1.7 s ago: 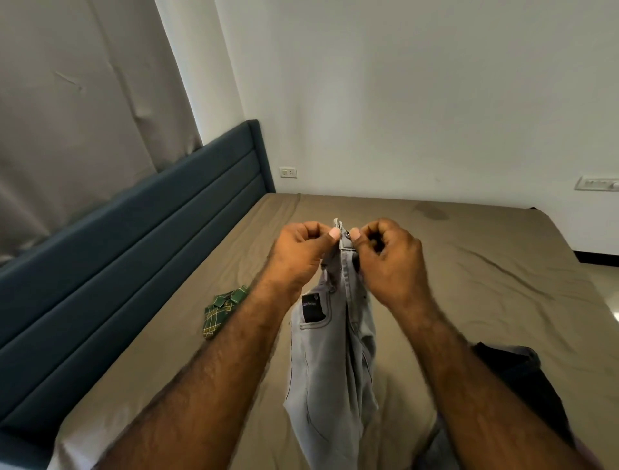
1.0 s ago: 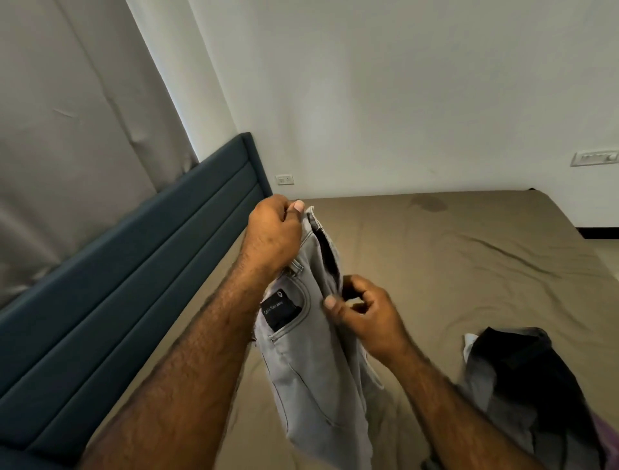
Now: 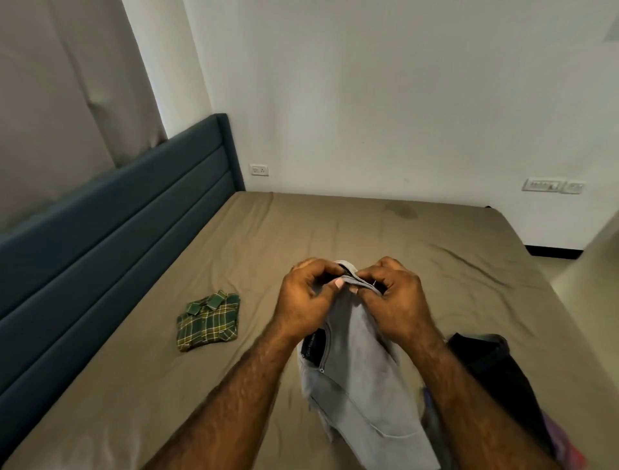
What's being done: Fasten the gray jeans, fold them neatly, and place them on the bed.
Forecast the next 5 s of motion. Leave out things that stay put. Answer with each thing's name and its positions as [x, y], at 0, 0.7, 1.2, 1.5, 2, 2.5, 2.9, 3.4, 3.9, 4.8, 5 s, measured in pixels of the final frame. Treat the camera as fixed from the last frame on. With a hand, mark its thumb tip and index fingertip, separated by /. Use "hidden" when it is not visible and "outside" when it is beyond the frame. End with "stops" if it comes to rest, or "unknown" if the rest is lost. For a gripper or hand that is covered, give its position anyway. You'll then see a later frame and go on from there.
light gray jeans: [363, 373] [328, 380] [290, 350] [250, 330] [287, 370] outside hidden hidden hidden hidden hidden
left hand: [339, 277]/[342, 274] [297, 273]/[295, 279] [308, 256]/[307, 266] [295, 240]/[285, 238] [207, 270]/[197, 248] outside outside unknown
right hand: [355, 286]/[353, 276] [327, 301]/[329, 303] [326, 302]/[328, 277] [318, 285]/[317, 270] [374, 265]/[439, 269] outside unknown

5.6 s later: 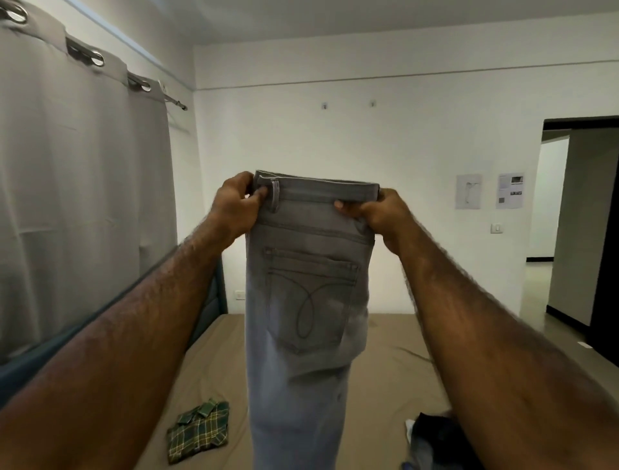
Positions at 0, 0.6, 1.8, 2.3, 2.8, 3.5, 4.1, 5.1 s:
light gray jeans: [304, 329] [253, 409] [218, 441] [253, 421] [308, 396] outside outside outside
left hand: [263, 189]/[266, 192] [218, 204]/[227, 211] [194, 222]/[188, 236] [216, 252]/[201, 251] [270, 326]/[262, 323] outside outside outside
right hand: [337, 207]/[343, 197] [314, 207]/[334, 203] [327, 235]/[344, 221] [322, 269]/[338, 258] [334, 316]/[346, 312] outside outside outside

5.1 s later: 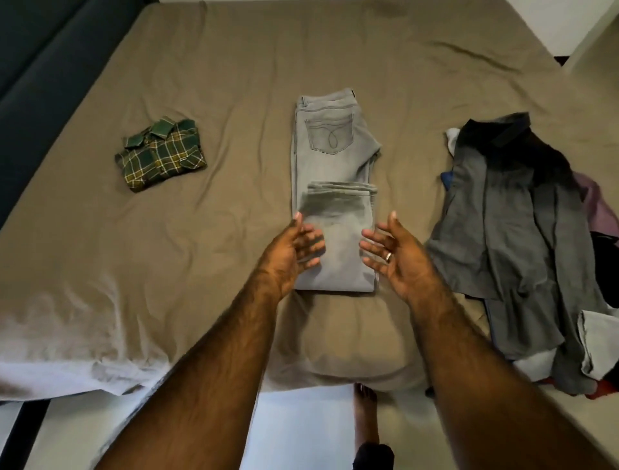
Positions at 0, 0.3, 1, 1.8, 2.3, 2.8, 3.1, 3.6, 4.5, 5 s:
light gray jeans: [335, 194] [333, 192] [338, 251] [334, 189] [342, 245] [331, 210] [329, 210] [330, 167] [268, 146] [258, 148]
left hand: [305, 222]/[316, 235] [306, 262]/[292, 267] [318, 346]/[315, 348] [315, 226]/[296, 247] [319, 291]/[309, 294] [270, 168]/[285, 189] [307, 211]/[288, 234] [265, 158]/[281, 195] [229, 133]/[213, 132] [255, 152]/[245, 133]
right hand: [387, 218]/[372, 232] [355, 253]/[371, 259] [369, 333]/[376, 338] [355, 222]/[363, 238] [371, 290]/[379, 295] [383, 147]/[366, 172] [325, 230]/[339, 201] [322, 155]/[325, 150] [273, 152]/[280, 152] [267, 147]/[276, 128]

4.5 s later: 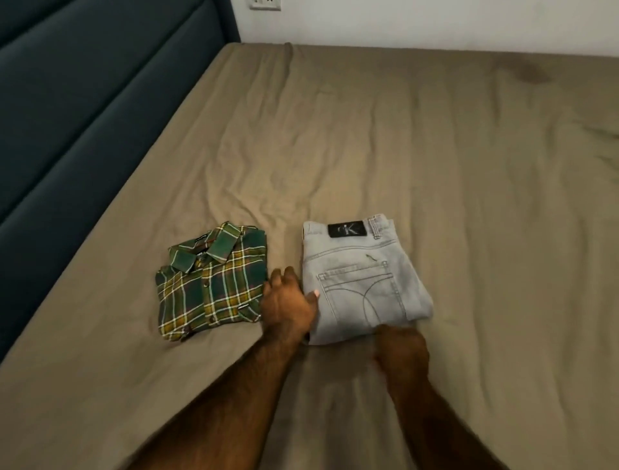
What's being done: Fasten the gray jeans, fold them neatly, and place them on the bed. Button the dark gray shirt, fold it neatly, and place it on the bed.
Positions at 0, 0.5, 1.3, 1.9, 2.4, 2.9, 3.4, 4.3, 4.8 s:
light gray jeans: [360, 281] [331, 261] stops
left hand: [318, 287]/[293, 274] [346, 305]/[335, 270] [381, 346]/[359, 312] outside outside outside unknown
right hand: [379, 329]/[391, 329] [363, 295]/[379, 265] [444, 336]/[460, 303] outside outside outside unknown

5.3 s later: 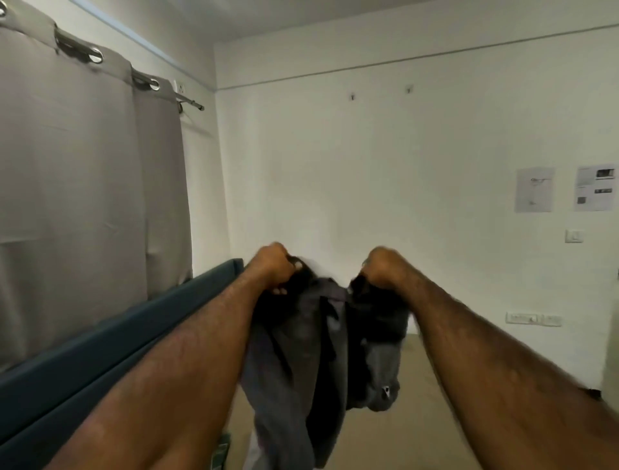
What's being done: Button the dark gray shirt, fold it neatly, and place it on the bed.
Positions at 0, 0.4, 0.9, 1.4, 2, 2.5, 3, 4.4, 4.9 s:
dark gray shirt: [314, 359] [317, 394] [312, 434] outside outside outside outside outside outside
left hand: [290, 246]/[284, 250] [284, 272]/[277, 277] [300, 309]/[298, 315] [278, 426]/[279, 417] [270, 466]/[270, 463] [307, 464]/[312, 464] [321, 453]/[322, 453] [342, 445]/[348, 458] [345, 447]/[352, 451]
right hand: [368, 253]/[373, 254] [380, 282]/[379, 288] [316, 319]/[315, 328] [286, 430]/[278, 433] outside [319, 463]/outside [338, 447]/[338, 465] [350, 449]/[350, 451] [354, 441]/[352, 445]

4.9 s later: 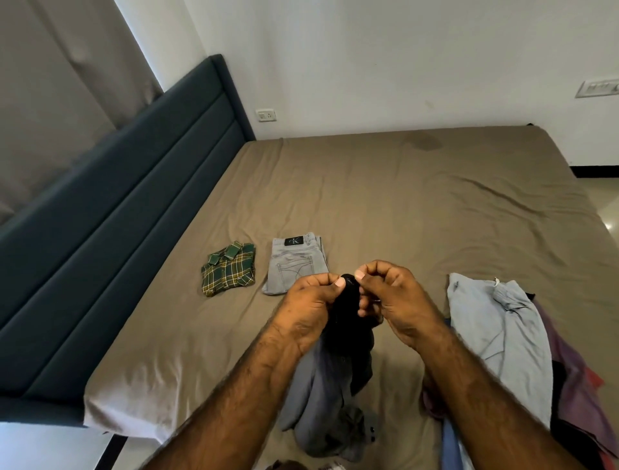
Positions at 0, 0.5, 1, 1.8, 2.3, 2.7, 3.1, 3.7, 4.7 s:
dark gray shirt: [331, 378] [329, 369] [335, 362] [330, 367] [321, 366] [313, 376] [299, 386] [230, 373] [276, 382]
left hand: [346, 284]/[355, 286] [339, 267]/[343, 271] [337, 290]/[340, 277] [325, 285]/[323, 293] [317, 285]/[316, 296] [324, 287]/[323, 296] [308, 299]/[302, 307] [252, 290]/[251, 294] [303, 286]/[301, 290]
right hand: [358, 276]/[356, 282] [354, 274]/[358, 273] [358, 265]/[349, 266] [362, 294]/[370, 296] [348, 279]/[344, 289] [336, 287]/[330, 289] [321, 289]/[315, 293] [270, 294]/[261, 291] [310, 294]/[302, 287]

